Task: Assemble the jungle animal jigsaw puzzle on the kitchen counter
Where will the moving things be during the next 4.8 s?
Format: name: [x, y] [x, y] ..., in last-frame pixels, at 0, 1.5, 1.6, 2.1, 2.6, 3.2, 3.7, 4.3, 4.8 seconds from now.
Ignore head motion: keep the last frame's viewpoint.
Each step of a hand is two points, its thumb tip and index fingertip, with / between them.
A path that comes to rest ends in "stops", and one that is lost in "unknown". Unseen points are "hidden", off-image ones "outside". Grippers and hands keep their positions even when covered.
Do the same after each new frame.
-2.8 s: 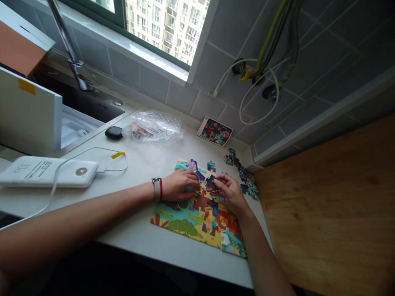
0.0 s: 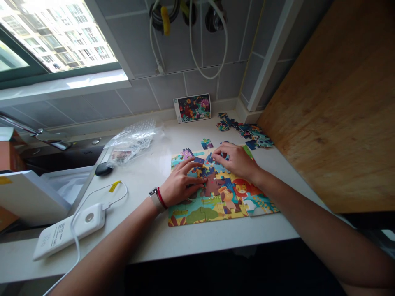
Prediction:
left hand: [202, 185]/[207, 182] [200, 188]/[204, 177] [200, 188]/[204, 180] [201, 188]/[205, 181] [205, 191]/[207, 182] [209, 204]/[212, 185] stops
right hand: [213, 155]/[212, 158] [218, 159]/[217, 158] [221, 154]/[221, 153] [232, 135]/[232, 138] [259, 120]/[255, 121] [227, 149]/[225, 138] [227, 150]/[228, 136] [228, 142]/[232, 137] [222, 146]/[230, 139]

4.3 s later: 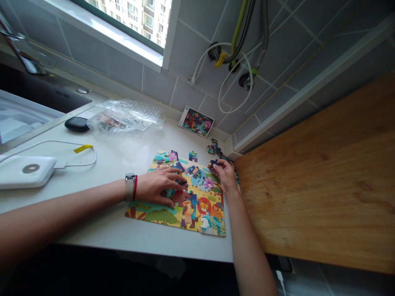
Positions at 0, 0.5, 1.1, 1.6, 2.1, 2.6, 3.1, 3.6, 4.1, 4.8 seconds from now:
dark blue jigsaw piece: [213, 165] [209, 167] [190, 184] stops
left hand: [174, 208]/[184, 193] [173, 207]/[185, 192] [173, 207]/[185, 192] [173, 207]/[184, 192] [173, 208]/[185, 192] [173, 208]/[185, 192] [173, 205]/[184, 191] [173, 200]/[183, 187] [174, 161]/[179, 161] [173, 161]/[176, 166]
right hand: [213, 164]/[216, 162] [209, 165]/[215, 163] [191, 185]/[199, 180] [190, 186]/[194, 183] [188, 186]/[193, 182] [188, 186]/[193, 182] [188, 185]/[192, 181] [190, 182]/[193, 178] [217, 160]/[212, 174] [220, 161]/[213, 167]

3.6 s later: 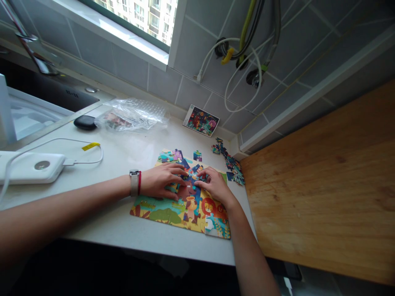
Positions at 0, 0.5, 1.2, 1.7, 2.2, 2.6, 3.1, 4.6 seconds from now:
left hand: [177, 199]/[187, 187] [179, 161]/[184, 160] [178, 161]/[181, 165] [179, 164]/[180, 168] [179, 164]/[178, 168] [178, 164]/[177, 167] [179, 164]/[178, 167] [170, 154]/[174, 153]
right hand: [194, 182]/[197, 178] [222, 160]/[216, 175] [225, 161]/[217, 167] [223, 160]/[215, 168] [249, 170]/[245, 169] [230, 169]/[234, 163] [231, 171]/[231, 166] [233, 170]/[235, 168]

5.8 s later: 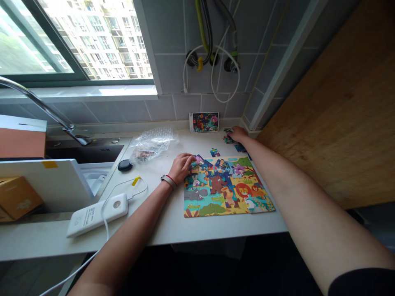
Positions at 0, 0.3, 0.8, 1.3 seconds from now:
teal patterned jigsaw piece: hidden hidden [226, 127] [227, 138]
right hand: [227, 135]/[230, 131] [224, 133]/[228, 129] [223, 129]/[227, 128] [228, 143]/[230, 139]

